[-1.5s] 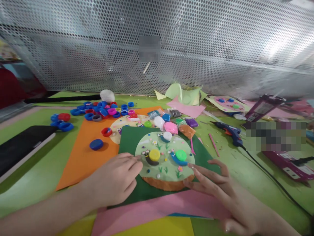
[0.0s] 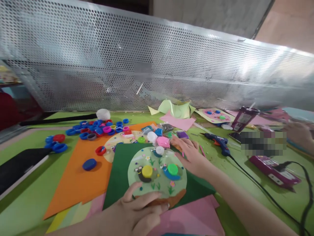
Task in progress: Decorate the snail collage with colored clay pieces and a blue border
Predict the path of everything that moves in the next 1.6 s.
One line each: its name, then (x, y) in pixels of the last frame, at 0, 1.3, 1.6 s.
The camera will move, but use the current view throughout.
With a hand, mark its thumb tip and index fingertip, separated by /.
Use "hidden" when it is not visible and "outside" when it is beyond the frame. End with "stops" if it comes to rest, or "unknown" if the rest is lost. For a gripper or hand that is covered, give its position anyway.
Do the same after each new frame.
pink plastic clay sculpting knife: hidden (209, 171) (197, 177)
left hand: (143, 232)/(171, 215) (136, 218)/(139, 169) (134, 210)/(137, 195)
right hand: (177, 151)/(170, 137) (199, 170)/(209, 176) (188, 175)/(197, 182)

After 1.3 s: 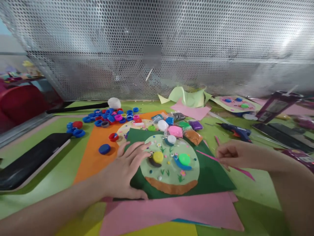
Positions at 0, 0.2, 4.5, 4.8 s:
pink plastic clay sculpting knife: (226, 164) (213, 169) (202, 175) (200, 173)
left hand: (147, 200)/(149, 156) (146, 194)/(148, 181) unknown
right hand: (214, 162)/(226, 168) (203, 166)/(212, 174) (189, 176)/(186, 179) (185, 174)/(181, 177)

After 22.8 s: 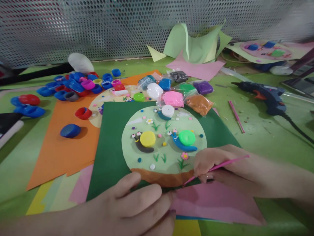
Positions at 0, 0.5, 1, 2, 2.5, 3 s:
pink plastic clay sculpting knife: (216, 168) (214, 165) (205, 149) stops
left hand: (161, 228)/(168, 218) (160, 226)/(168, 216) (162, 219)/(160, 219) (153, 230)/(157, 228) unknown
right hand: (204, 175)/(205, 184) (204, 173)/(204, 185) (196, 149)/(202, 160) stops

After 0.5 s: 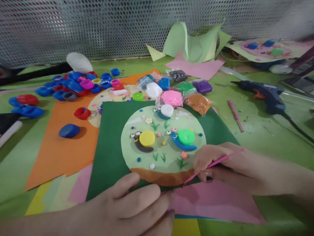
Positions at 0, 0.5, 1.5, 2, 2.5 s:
pink plastic clay sculpting knife: (213, 165) (204, 148) stops
left hand: (159, 225)/(168, 216) (161, 218)/(160, 218) (153, 229)/(157, 227) unknown
right hand: (204, 172)/(203, 184) (195, 148)/(202, 159) stops

